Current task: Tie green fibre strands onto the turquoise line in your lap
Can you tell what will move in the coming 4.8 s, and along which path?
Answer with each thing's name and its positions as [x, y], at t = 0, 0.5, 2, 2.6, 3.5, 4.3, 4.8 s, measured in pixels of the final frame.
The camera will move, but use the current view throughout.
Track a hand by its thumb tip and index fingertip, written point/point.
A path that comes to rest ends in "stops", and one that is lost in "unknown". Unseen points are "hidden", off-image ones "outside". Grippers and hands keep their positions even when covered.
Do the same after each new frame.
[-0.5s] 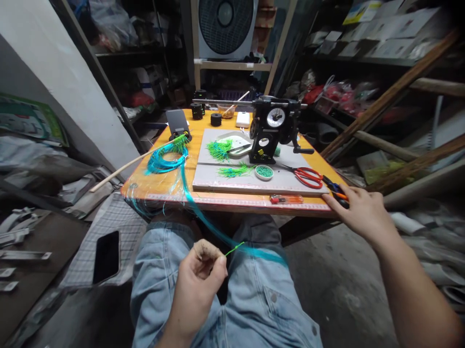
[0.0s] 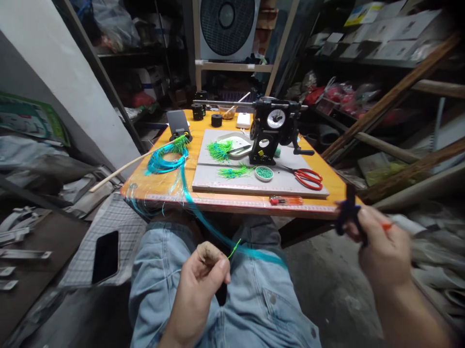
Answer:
orange-handled needle tool: [385, 226] [282, 269] [284, 282] [357, 204] [293, 248] [290, 218] [277, 220]
blue and black pliers: [351, 215] [262, 257] [259, 261] [350, 197] [345, 202] stops
green fibre strand with bead: [234, 250] [246, 262] [245, 259] [245, 247] [257, 231] [251, 214] [245, 202]
left hand: [224, 256]/[220, 274] [239, 269]/[235, 287] [235, 270]/[247, 302] [240, 256]/[246, 277] [260, 242]/[256, 233] [239, 216]/[242, 220] [220, 204]/[224, 197]
right hand: [358, 211]/[336, 205] [247, 261]/[246, 274] [258, 266]/[262, 283] [340, 198]/[347, 201] [268, 229]/[261, 227] [266, 209]/[264, 210] [264, 208]/[258, 200]

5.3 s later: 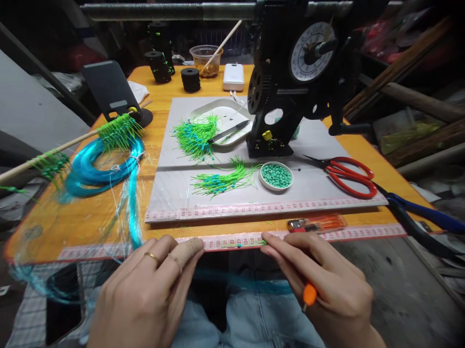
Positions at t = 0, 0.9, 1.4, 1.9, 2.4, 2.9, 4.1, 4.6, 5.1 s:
orange-handled needle tool: [310, 294] [313, 290] hidden hidden [374, 181] outside [390, 283] [341, 250] hidden
red-handled scissors: [341, 174] [341, 174] [341, 174] [341, 174] [344, 172] outside [375, 293] [366, 181] [366, 181]
orange-red lighter: [317, 224] [317, 224] [317, 224] [317, 224] [317, 224] [317, 224] [317, 224] [309, 225] outside
green fibre strand with bead: [240, 246] [238, 243] outside hidden outside outside outside outside outside
left hand: [192, 263]/[197, 243] [194, 262]/[198, 245] outside unknown
right hand: [278, 248]/[265, 237] [275, 251]/[265, 246] outside unknown

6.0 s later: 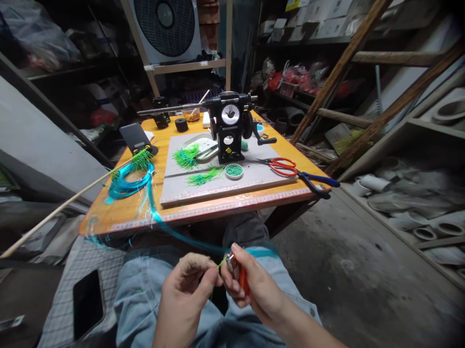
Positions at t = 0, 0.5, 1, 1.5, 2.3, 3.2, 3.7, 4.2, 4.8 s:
orange-handled needle tool: hidden hidden [268, 225] [277, 236] [248, 296] [246, 300] hidden hidden [182, 316]
orange-red lighter: [239, 272] [239, 271] [255, 214] [266, 194] stops
green fibre strand with bead: [220, 265] [220, 264] [219, 266] [220, 270] [220, 278] [218, 282] [203, 317] [197, 307] [145, 295]
right hand: [229, 242]/[230, 284] [229, 241]/[230, 285] [251, 216]/[239, 209] [260, 220]/[242, 209] [237, 281]/[223, 285] [230, 279]/[222, 286] unknown

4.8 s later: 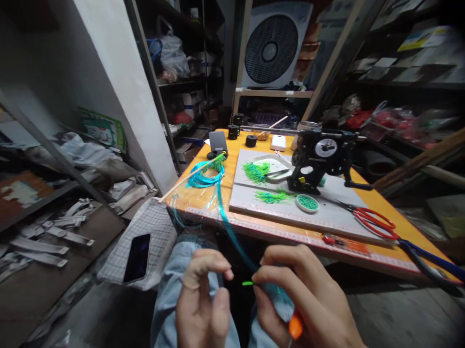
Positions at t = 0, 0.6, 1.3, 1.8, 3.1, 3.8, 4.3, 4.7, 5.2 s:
orange-handled needle tool: [296, 326] [183, 209] [273, 210] [321, 315] outside [301, 314] [283, 194] [294, 206] [318, 307]
green fibre strand with bead: [248, 283] [156, 202] hidden hidden hidden hidden hidden hidden hidden
green fibre strand with bead: hidden hidden hidden hidden hidden hidden hidden [274, 194] [284, 256]
left hand: [222, 280]/[223, 272] [141, 270]/[133, 267] [196, 256]/[196, 248] [234, 237]/[230, 242] [227, 244]/[222, 248] [272, 299]/[286, 295] [253, 269]/[251, 272] [251, 245]/[247, 241] [270, 264]/[264, 264]
right hand: [264, 276]/[257, 280] [164, 204]/[161, 207] [253, 195]/[251, 197] [294, 293]/[290, 290] [326, 334]/outside [285, 309]/[288, 321] [275, 194]/[270, 193] [284, 197]/[276, 197] [294, 270]/[279, 262]

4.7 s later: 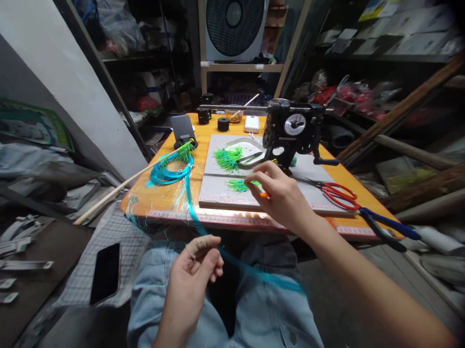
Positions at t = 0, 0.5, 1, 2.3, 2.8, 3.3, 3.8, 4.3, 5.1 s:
orange-handled needle tool: [264, 194] [288, 315] [300, 326] outside outside [340, 334] [365, 271] [358, 276] hidden
orange-red lighter: [315, 221] [315, 221] [315, 221] [315, 221] [315, 221] [315, 221] [315, 221] [327, 237] [297, 319]
green fibre strand with bead: [243, 184] [253, 256] [268, 279] [306, 296] [339, 328] [288, 315] [255, 281] [261, 294] [278, 312]
left hand: [219, 249]/[217, 242] [239, 268]/[234, 267] [254, 309]/[258, 308] [268, 324]/[278, 301] [314, 347]/[301, 337] [275, 332]/[297, 344] [250, 288]/[244, 286] [253, 305]/[241, 295] [271, 320]/[257, 311]
right hand: [254, 186]/[246, 186] [263, 272]/[247, 266] [270, 290]/[263, 296] [288, 334]/[288, 340] [302, 347]/outside [300, 329]/[295, 334] [316, 251]/[311, 256] [329, 254]/[318, 253] [295, 278]/[296, 342]

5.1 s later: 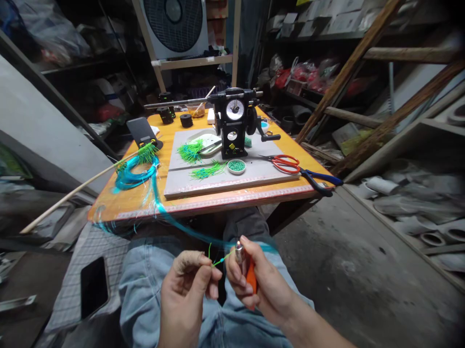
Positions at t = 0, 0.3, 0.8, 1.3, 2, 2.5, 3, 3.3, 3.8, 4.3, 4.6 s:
orange-handled needle tool: hidden hidden [269, 205] [255, 276] [248, 281] [241, 284] [238, 284] stops
orange-red lighter: [246, 265] [257, 254] [263, 188] stops
green fibre strand with bead: [221, 260] [219, 259] [217, 253] [220, 253] [237, 251] [233, 253] stops
left hand: [212, 266]/[208, 265] [209, 264]/[204, 264] [208, 259]/[204, 259] [208, 261]/[211, 262] [225, 266]/[226, 274] [222, 268]/[219, 282] [223, 270]/[218, 284] stops
right hand: [238, 234]/[240, 279] [255, 222]/[238, 254] [265, 195]/[252, 183] [242, 249]/[230, 251] [230, 258]/[232, 252] [222, 259]/[225, 258] [220, 258]/[222, 260] [219, 258]/[222, 259] [219, 262]/[224, 261] stops

